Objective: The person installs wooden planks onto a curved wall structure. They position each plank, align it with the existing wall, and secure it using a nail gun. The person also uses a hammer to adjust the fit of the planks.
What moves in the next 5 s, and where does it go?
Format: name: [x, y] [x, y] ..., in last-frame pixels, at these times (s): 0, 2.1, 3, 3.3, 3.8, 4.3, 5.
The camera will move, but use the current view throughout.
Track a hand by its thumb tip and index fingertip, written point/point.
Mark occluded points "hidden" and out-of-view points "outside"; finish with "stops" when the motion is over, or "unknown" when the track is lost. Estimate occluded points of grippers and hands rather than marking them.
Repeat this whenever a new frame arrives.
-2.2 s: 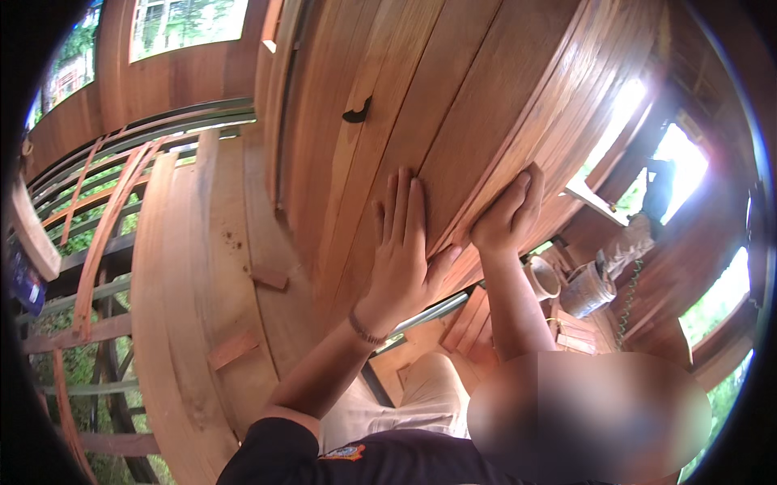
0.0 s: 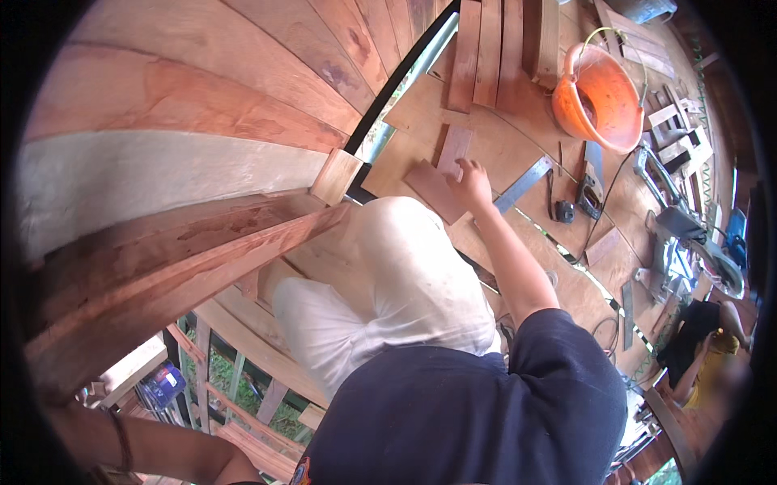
long reddish wooden plank: hidden hidden hidden hidden hidden [100, 312] [37, 309]
thin reddish wood offcut: [435, 192] [351, 184] [354, 182] [354, 180] [359, 176] [361, 173] hidden
right hand: [445, 167]/[452, 151] [353, 165]/[355, 170] [353, 178]/[363, 159] [353, 179]/[359, 164] [356, 174]/[364, 165] [361, 170]/[367, 152] [173, 276]/[154, 240]

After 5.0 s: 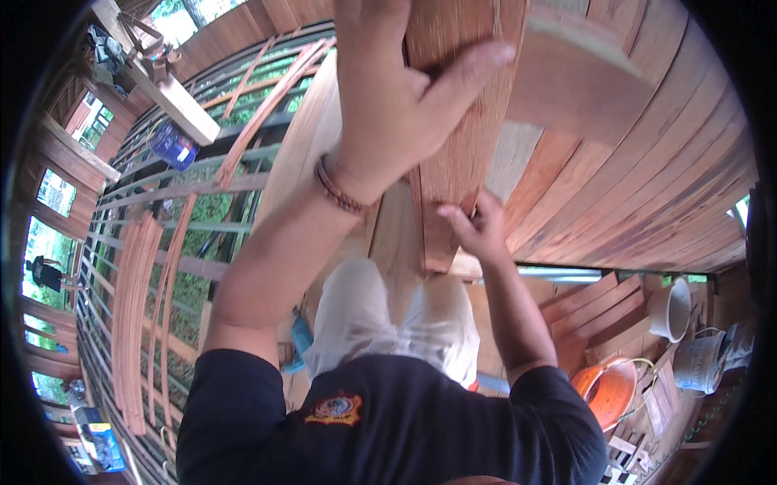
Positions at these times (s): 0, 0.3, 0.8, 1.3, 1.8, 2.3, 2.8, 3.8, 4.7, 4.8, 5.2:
long reddish wooden plank: [461, 109] [474, 59] [519, 5] outside outside outside hidden [412, 193] [389, 152] [387, 139] [395, 79]
left hand: [506, 21]/outside [481, 145]/[416, 60] [482, 149]/[413, 65] [475, 141]/[450, 88] [488, 132]/[399, 43] [480, 132]/[406, 48] [470, 21]/outside [427, 156]/[378, 112] [424, 185]/[381, 143] [426, 185]/[387, 143] [440, 193]/[396, 148]
right hand: [434, 209]/[446, 183] [442, 204]/[464, 210] [403, 232]/[433, 215] [413, 121]/[433, 111] [549, 185]/[544, 165] [602, 198]/[598, 190] [469, 69]/[489, 79] [464, 370]/[463, 370] [451, 369]/[452, 372] [475, 356]/[471, 360] [477, 333]/[491, 329]

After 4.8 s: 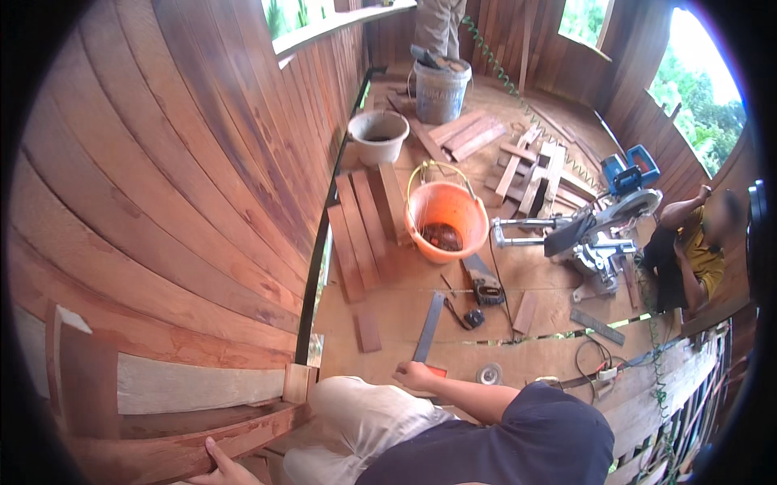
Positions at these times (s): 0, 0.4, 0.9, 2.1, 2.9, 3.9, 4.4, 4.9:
long reddish wooden plank: [164, 456] [119, 433] [103, 426] [67, 371] [122, 381] [159, 389] [125, 395] [104, 398]
left hand: [199, 438]/[169, 454] [205, 429]/[173, 448] [205, 428]/[168, 450] [239, 458]/[181, 472] outside outside outside unknown
right hand: [392, 374]/[398, 374] [358, 385]/[355, 370] [339, 405]/[337, 395] [123, 407]/[114, 392] [104, 385]/[97, 349] [104, 384]/[90, 339] [105, 387]/[112, 379] [128, 413]/[122, 398]

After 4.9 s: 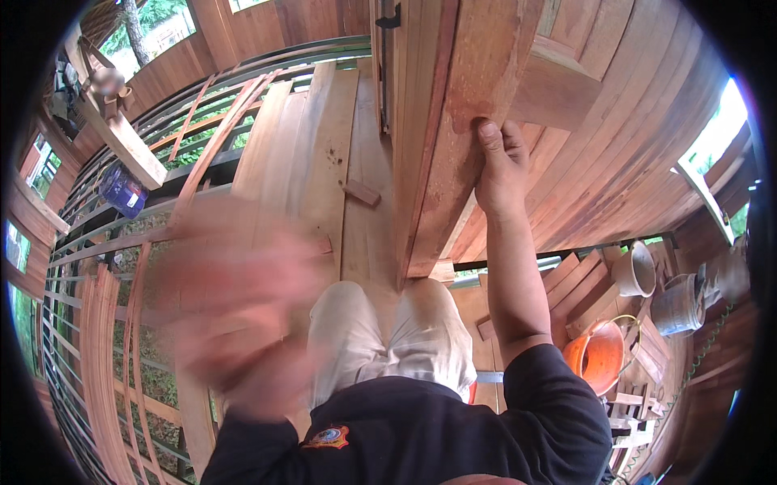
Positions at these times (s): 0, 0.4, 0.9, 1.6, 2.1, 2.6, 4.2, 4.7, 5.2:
long reddish wooden plank: [476, 91] [481, 80] [431, 101] [397, 84] [415, 22] outside hidden hidden [459, 168]
left hand: [285, 386]/[276, 302] [63, 334]/[40, 276] [435, 219]/[399, 166] [424, 224]/[408, 192] [433, 222]/[415, 184] [421, 222]/[407, 190] [390, 298]/[387, 286] [370, 290]/[371, 279] [376, 282]/[369, 266]
right hand: [484, 123]/[473, 111] [470, 143]/[459, 137] [421, 230]/[419, 216] [433, 231]/[447, 207] [434, 110]/[533, 70] [409, 81]/[489, 38] unknown

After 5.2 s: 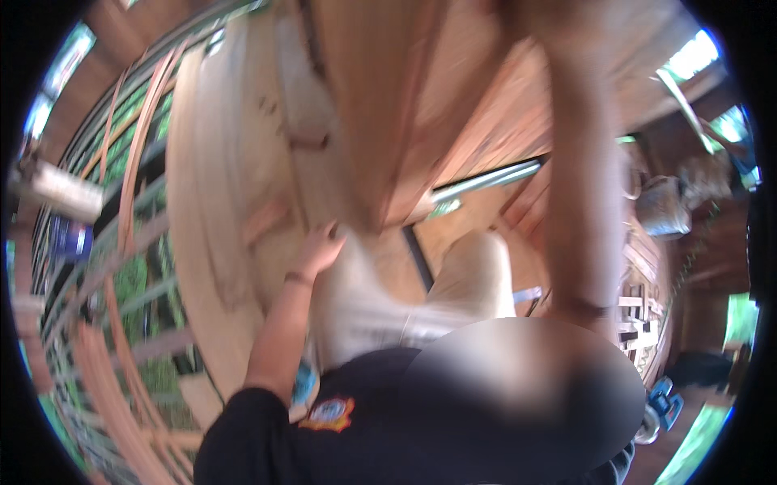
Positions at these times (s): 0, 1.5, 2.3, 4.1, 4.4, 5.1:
long reddish wooden plank: [467, 79] outside outside [448, 186] [469, 136] [456, 111]
thin reddish wood offcut: hidden [434, 229] [434, 229] [434, 229] [434, 229] [413, 222]
left hand: [357, 232]/[345, 215] [379, 217]/[373, 200] [386, 218]/[375, 196] [479, 44]/outside [447, 16]/outside [480, 27]/outside

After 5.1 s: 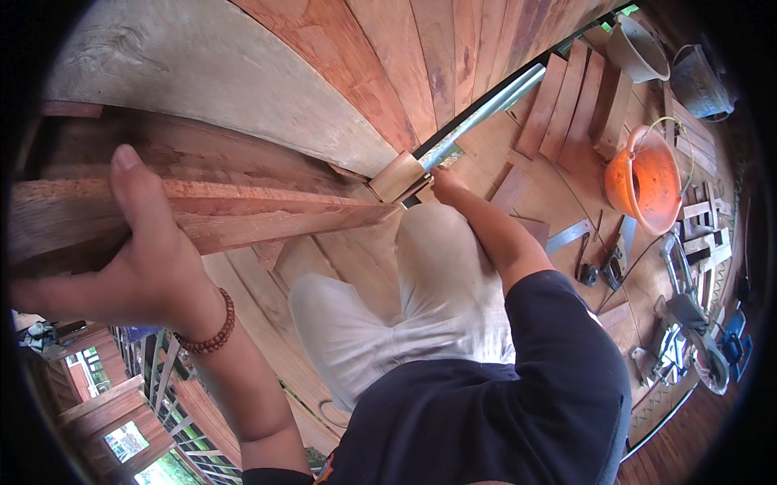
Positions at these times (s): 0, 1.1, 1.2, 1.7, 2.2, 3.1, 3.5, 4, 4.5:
right hand: [434, 181]/[434, 174] [541, 210]/[541, 207] [540, 200]/[541, 195] [465, 228]/[474, 219] stops

